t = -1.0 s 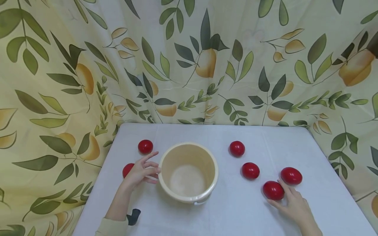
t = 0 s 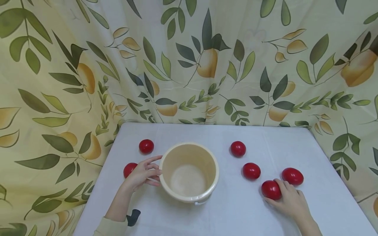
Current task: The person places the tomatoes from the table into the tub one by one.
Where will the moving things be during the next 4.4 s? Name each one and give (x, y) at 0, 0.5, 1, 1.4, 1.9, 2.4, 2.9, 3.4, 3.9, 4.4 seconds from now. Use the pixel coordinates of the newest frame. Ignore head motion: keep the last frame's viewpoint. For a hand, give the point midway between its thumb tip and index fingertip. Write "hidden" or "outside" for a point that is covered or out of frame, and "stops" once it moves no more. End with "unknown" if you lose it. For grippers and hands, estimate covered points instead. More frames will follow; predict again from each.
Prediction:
red tomato: (271, 190) (259, 168) (224, 150) (194, 160) (180, 168) (177, 170) (178, 172) stops
right hand: (277, 191) (265, 169) (230, 151) (199, 160) (185, 168) (182, 169) (184, 171) (186, 168) (186, 166) (199, 150)

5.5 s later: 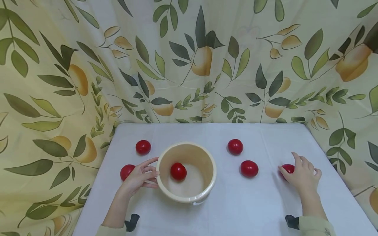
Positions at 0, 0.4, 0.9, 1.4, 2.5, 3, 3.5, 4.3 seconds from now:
red tomato: (288, 170) (289, 172) (289, 173) (289, 166) (217, 142) (185, 163) (174, 178) (176, 186)
right hand: (291, 160) (295, 171) (295, 173) (294, 166) (223, 143) (191, 163) (180, 179) (184, 185)

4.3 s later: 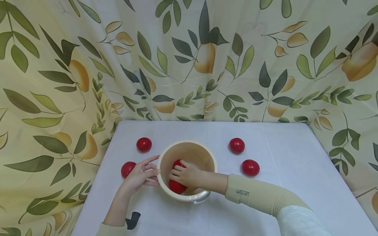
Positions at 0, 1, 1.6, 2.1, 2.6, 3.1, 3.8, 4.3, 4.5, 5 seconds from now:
red tomato: (250, 168) (250, 168) (250, 168) (250, 168) (250, 168) (249, 168) (233, 147) (202, 155) (193, 164) (186, 178)
right hand: (185, 184) (192, 152) (247, 150) (256, 166) (257, 169) (256, 169) (240, 148) (210, 156) (201, 165) (194, 178)

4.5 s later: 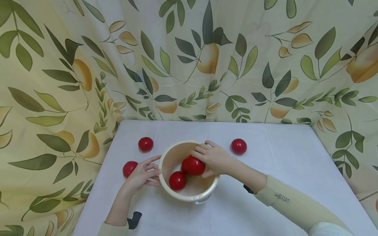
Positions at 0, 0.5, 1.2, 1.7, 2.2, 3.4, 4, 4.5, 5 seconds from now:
red tomato: (196, 165) (188, 179) (193, 181) (195, 185) stops
red tomato: (239, 146) (239, 146) (239, 146) (239, 146) (239, 146) (238, 146) (238, 146) (234, 138) (215, 131)
right hand: (203, 165) (195, 179) (199, 179) (201, 179) (198, 147) (244, 145) (244, 147) (241, 138) (221, 131)

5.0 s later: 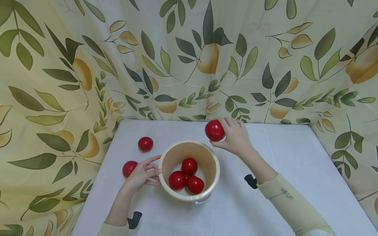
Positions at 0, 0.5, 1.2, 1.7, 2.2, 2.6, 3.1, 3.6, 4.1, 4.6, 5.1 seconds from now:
red tomato: (215, 130) (187, 150) (177, 165) stops
left hand: (169, 163) (169, 163) (169, 163) (169, 163) (169, 163) (169, 163) (169, 163) (169, 163) (158, 157) (142, 161) (138, 170)
right hand: (221, 131) (193, 150) (183, 166) (184, 167) (183, 166) (202, 142) (222, 159) (221, 165) stops

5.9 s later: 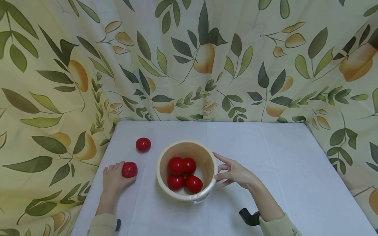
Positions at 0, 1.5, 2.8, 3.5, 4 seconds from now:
red tomato: (129, 170) (191, 159) (200, 174) stops
left hand: (137, 169) (199, 158) (207, 172) (171, 130) (150, 141)

